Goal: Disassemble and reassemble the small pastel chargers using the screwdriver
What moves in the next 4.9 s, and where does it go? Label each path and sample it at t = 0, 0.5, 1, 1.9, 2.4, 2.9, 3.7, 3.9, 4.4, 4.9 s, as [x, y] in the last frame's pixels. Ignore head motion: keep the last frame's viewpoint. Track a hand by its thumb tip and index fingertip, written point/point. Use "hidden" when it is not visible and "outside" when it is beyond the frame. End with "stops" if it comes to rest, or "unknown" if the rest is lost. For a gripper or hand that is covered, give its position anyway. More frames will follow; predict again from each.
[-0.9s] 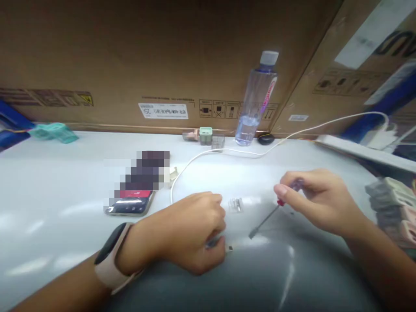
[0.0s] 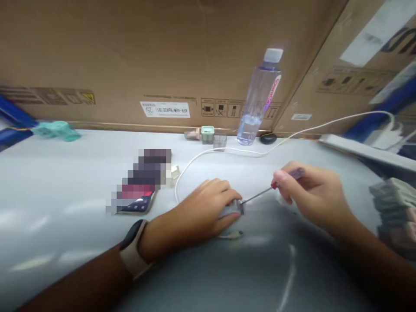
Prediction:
small screwdriver with purple and red handle: [275, 185] [274, 183] [279, 181] [279, 185] [279, 185] [285, 186] [294, 187] [295, 188] [275, 201] [276, 197]
small metal plug prong: [242, 208] [240, 206] [242, 207] hidden hidden [251, 232] [251, 232] [251, 232] [251, 233] [248, 227]
left hand: [239, 216]/[242, 205] [239, 217]/[241, 202] [237, 210]/[244, 205] [239, 222]/[246, 217] [240, 223]/[241, 220] [234, 220]/[238, 220] [254, 261]/[242, 244] [250, 244]/[238, 235] [241, 227]/[232, 225] [234, 218]/[239, 204]
right hand: [271, 172]/[276, 190] [270, 170]/[274, 187] [279, 165]/[281, 185] stops

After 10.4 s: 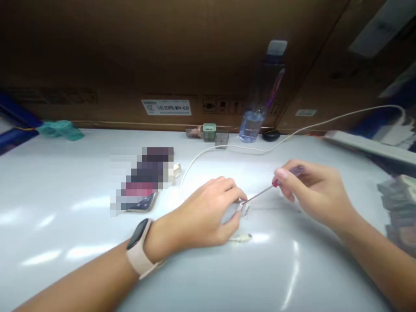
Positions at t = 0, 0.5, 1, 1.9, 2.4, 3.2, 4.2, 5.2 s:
small screwdriver with purple and red handle: [276, 183] [307, 180] [315, 183] [281, 184] [276, 185] [273, 184] [273, 183] [273, 193]
tiny screw: hidden [299, 212] [301, 211] [247, 209] [246, 207] [245, 206] hidden hidden
right hand: [271, 171]/[278, 188] [297, 162]/[308, 184] [305, 168]/[317, 182] [274, 168]/[283, 190] [271, 167]/[280, 191] [268, 167]/[279, 192] [268, 166]/[283, 192] [270, 180]/[274, 195]

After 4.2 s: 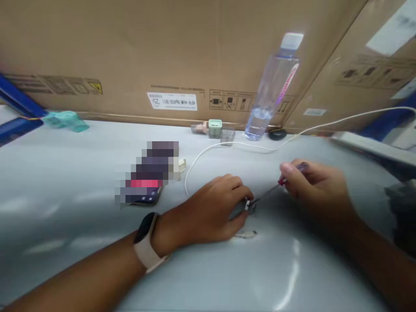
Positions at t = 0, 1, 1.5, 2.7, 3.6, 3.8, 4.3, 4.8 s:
small screwdriver with purple and red handle: [282, 181] [283, 192] [283, 198] [277, 196] [275, 193] [277, 195] stops
right hand: [278, 164]/[292, 191] [280, 178]/[283, 193] [277, 192]/[280, 200] [274, 190]/[277, 193] [264, 182]/[280, 195] [262, 180]/[284, 198] [264, 180]/[274, 191] [280, 196]/[274, 187]

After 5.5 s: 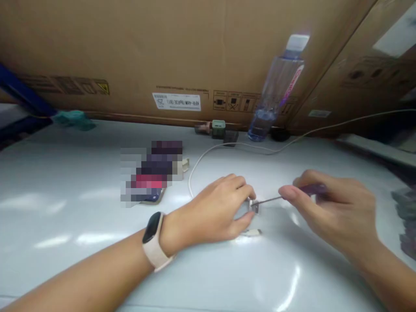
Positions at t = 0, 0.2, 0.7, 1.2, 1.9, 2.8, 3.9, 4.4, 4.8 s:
small screwdriver with purple and red handle: [287, 195] [285, 196] [282, 206] [278, 195] [280, 193] [289, 193] [279, 176] stops
clear plastic charger plug base: [254, 206] [251, 205] [249, 204] [247, 203] [247, 202] [253, 199] [233, 185] [234, 179] [234, 179]
small metal plug prong: [251, 205] [248, 205] [246, 203] [244, 200] [245, 199] hidden hidden hidden hidden
left hand: [253, 214]/[254, 204] [259, 214]/[263, 201] [263, 206]/[264, 210] [259, 212]/[266, 197] [245, 206]/[259, 192] [252, 207]/[264, 191] [236, 187]/[246, 179] [234, 185]/[242, 170] [234, 186]/[243, 166]
right hand: [275, 185]/[297, 207] [274, 186]/[296, 207] [286, 199]/[285, 193] [286, 197]/[280, 196] [291, 193]/[285, 194] [292, 177]/[307, 201] [280, 174]/[284, 172] [282, 178]/[281, 172] [284, 178]/[280, 175]

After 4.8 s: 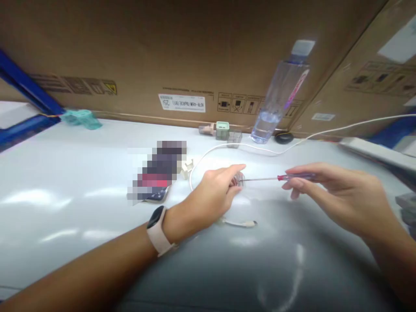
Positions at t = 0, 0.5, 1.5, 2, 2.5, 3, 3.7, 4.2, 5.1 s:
right hand: [288, 179]/[285, 177] [285, 171]/[295, 193] [295, 172]/[292, 168] [293, 174]/[290, 173] [292, 168]/[302, 195] [294, 163]/[297, 191] [295, 173]/[290, 175] [293, 168]/[294, 181] [286, 159]/[299, 192]

